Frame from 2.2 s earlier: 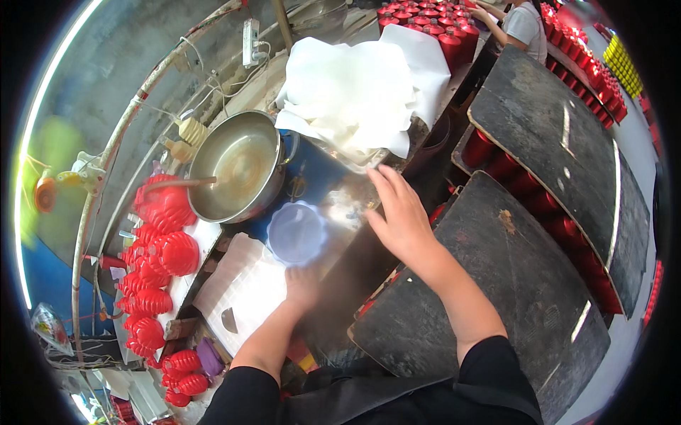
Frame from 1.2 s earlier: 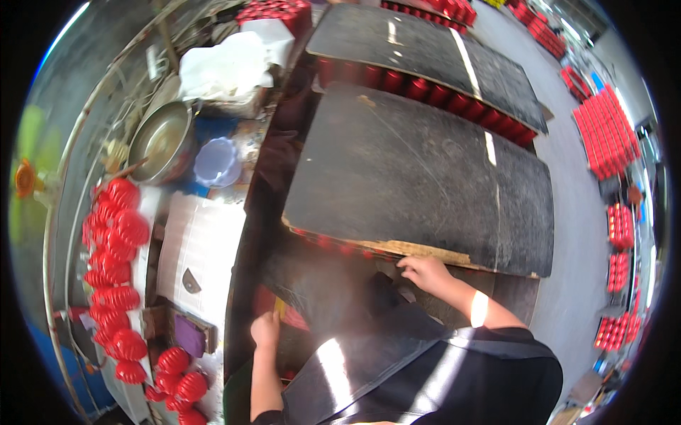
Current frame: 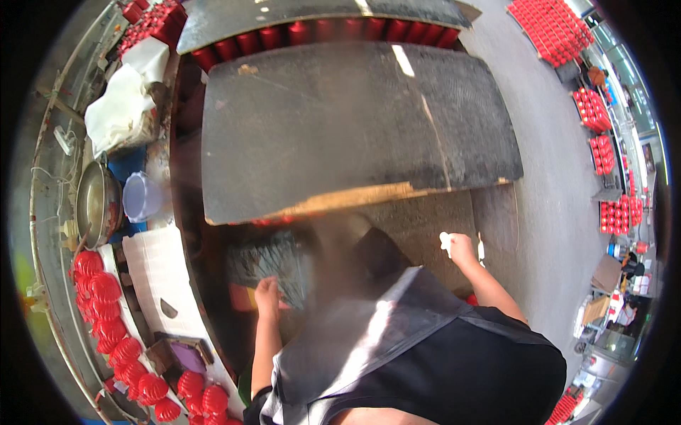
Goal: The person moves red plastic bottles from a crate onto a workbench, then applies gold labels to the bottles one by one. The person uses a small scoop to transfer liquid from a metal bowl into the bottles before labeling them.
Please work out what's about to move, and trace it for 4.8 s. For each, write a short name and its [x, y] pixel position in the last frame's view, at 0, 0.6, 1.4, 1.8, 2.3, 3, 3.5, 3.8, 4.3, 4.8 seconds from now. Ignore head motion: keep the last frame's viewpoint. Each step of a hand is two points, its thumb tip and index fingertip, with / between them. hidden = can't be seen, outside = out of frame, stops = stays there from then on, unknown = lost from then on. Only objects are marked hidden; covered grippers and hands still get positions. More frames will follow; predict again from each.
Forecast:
large dark plywood board: [356, 127] [356, 127] [364, 122] [370, 131] [394, 122] [474, 131] [538, 184] [529, 220] [503, 239] [508, 235]
left hand: [276, 283]/[278, 279] [288, 204]/[295, 205] [258, 211]/[267, 213] [250, 210]/[260, 208] [210, 175]/[213, 170] [277, 114]/[253, 113] [554, 88]/[542, 81] [542, 126]/[538, 120] [501, 169]/[500, 168] [518, 185]/[515, 184]
right hand: [442, 239]/[444, 246] [471, 222]/[465, 227] [470, 183]/[461, 186] [480, 175]/[471, 179] [523, 134]/[517, 132] [586, 195]/[579, 194] [576, 284]/[571, 284] [549, 307]/[545, 307] [514, 328]/[512, 326] [509, 322]/[508, 319]

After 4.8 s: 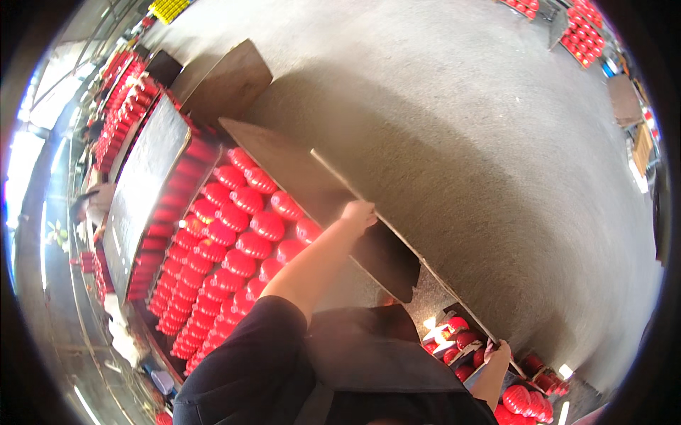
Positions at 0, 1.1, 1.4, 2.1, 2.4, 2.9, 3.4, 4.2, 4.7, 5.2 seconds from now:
large dark plywood board: [420, 260] [373, 229] stops
bunch of red plastic bottles: hidden [289, 252] [289, 252] [286, 275] [284, 272] [277, 262] [285, 260] outside outside outside
bunch of red plastic bottles: hidden [312, 219] [312, 219] [306, 243] [319, 246] [307, 229] [310, 228] [240, 336] [224, 383] [222, 413]
left hand: [374, 209]/[374, 207] [284, 328]/[279, 320] [263, 296]/[250, 287] [283, 277]/[277, 274] [277, 270]/[273, 270] [257, 255]/[251, 244] [269, 255]/[267, 251] outside outside outside
right hand: [499, 339]/[495, 337] [457, 267]/[460, 264] [312, 250]/[303, 235] [295, 250]/[292, 241] [286, 253]/[289, 247] [276, 232]/[268, 215] [285, 236]/[278, 223] [236, 357]/[221, 348] [218, 399]/[208, 396] outside

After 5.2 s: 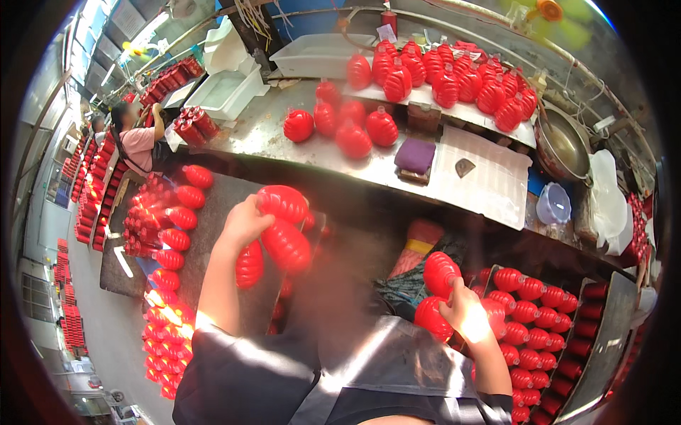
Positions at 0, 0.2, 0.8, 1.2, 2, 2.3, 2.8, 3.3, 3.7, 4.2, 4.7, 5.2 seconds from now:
bunch of red plastic bottles: [272, 234] [278, 198] [284, 155] [288, 132] [293, 111] [294, 106] stops
bunch of red plastic bottles: [452, 303] [431, 259] [333, 166] [319, 153] [322, 130] [317, 127] [322, 120] [329, 119] stops
left hand: [270, 217]/[261, 205] [275, 176]/[269, 167] [283, 136]/[282, 132] [286, 118]/[288, 111] [292, 97]/[289, 87] [290, 88]/[284, 89] [271, 99]/[268, 97] [336, 201]/[340, 196] [404, 291]/[409, 285] [444, 377]/[458, 379] outside outside
right hand: [444, 302]/[453, 284] [420, 256]/[428, 236] [313, 149]/[322, 137] [297, 130]/[308, 122] [301, 109]/[309, 99] [301, 109]/[307, 103] [313, 129]/[313, 118] [425, 342]/[438, 333] [407, 415]/[416, 416] outside outside outside

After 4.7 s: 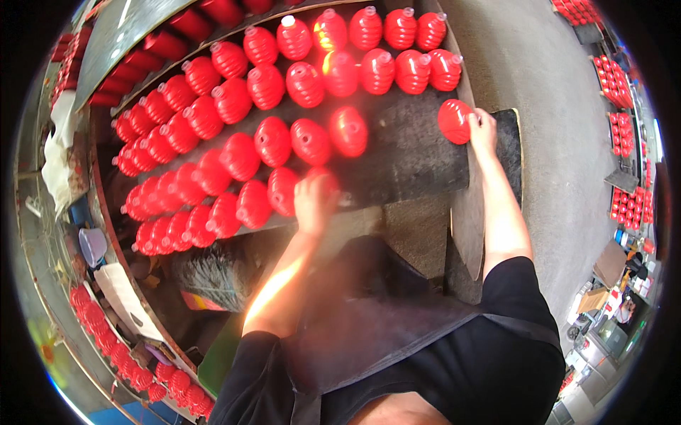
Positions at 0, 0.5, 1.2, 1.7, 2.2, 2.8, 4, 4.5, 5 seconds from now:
bunch of red plastic bottles: [328, 170] [343, 150] [329, 174] [333, 170] [347, 193] [253, 353] [236, 421] [232, 411] [232, 416]
bunch of red plastic bottles: [449, 106] [446, 91] [446, 109] [432, 100] [436, 139] [323, 276] [178, 382] [205, 398] [208, 400]
left hand: [333, 191]/[324, 176] [358, 138]/[341, 119] [334, 160]/[305, 139] [335, 150]/[307, 147] [350, 184]/[327, 175] [246, 356]/[221, 347] outside [222, 418]/[226, 418] [220, 423]/outside
right hand: [469, 112]/[476, 109] [456, 68]/[471, 62] [448, 89]/[450, 73] [422, 83]/[419, 60] [433, 121]/[438, 97] [350, 278]/[338, 247] [178, 391]/[175, 391] [208, 409]/[208, 409] [208, 409]/[206, 411]

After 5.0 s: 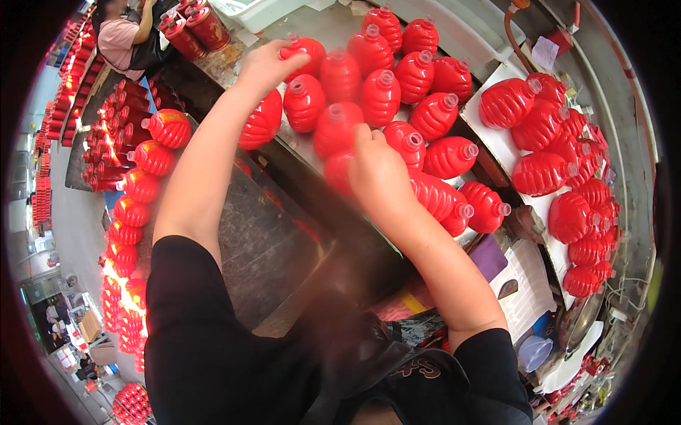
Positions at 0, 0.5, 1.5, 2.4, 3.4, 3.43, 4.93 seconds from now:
bunch of red plastic bottles: [367, 165] [361, 164] [408, 199] stops
stool with cloth-wrapped cushion: [413, 317] [413, 317] [413, 317] [405, 316] [388, 315] [387, 314] [404, 322]
left hand: [300, 59]/[285, 45] [254, 33]/[255, 33] [354, 219]/[364, 208] [442, 233]/[449, 224] [437, 242]/[447, 234] [437, 242]/[447, 234] [453, 267]/[458, 258]
right hand: [359, 160]/[361, 139] [377, 178]/[388, 163] [409, 317]/[426, 303] [396, 355]/[407, 353] [423, 309]/[440, 305] [421, 309]/[438, 305] [418, 315]/[422, 311]

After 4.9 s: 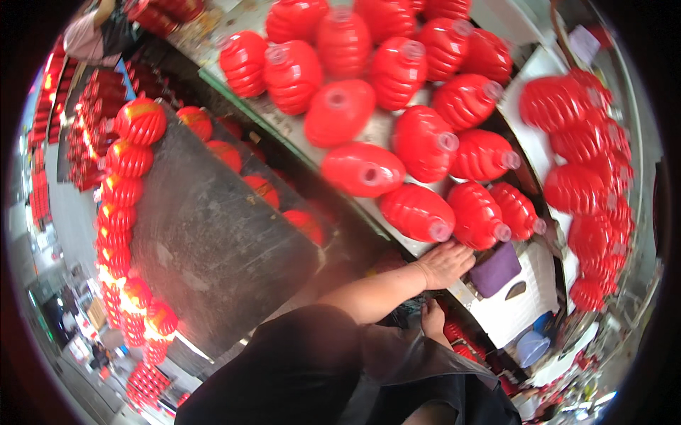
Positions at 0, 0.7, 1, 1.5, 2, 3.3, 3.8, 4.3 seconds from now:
left hand: [464, 268]/[469, 258] [429, 248]/[439, 238] [434, 246]/[442, 236] [444, 243]/[455, 236] [483, 256]/[495, 236] [479, 275]/[494, 245] [474, 275]/[493, 248] [477, 275]/[490, 263]
right hand: [422, 303]/[426, 299] [441, 313]/[447, 309] [446, 310]/[451, 307] [457, 286]/[463, 283] [467, 309]/[466, 309] [512, 288]/[520, 274] [515, 292]/[522, 287] [471, 313]/[478, 314]

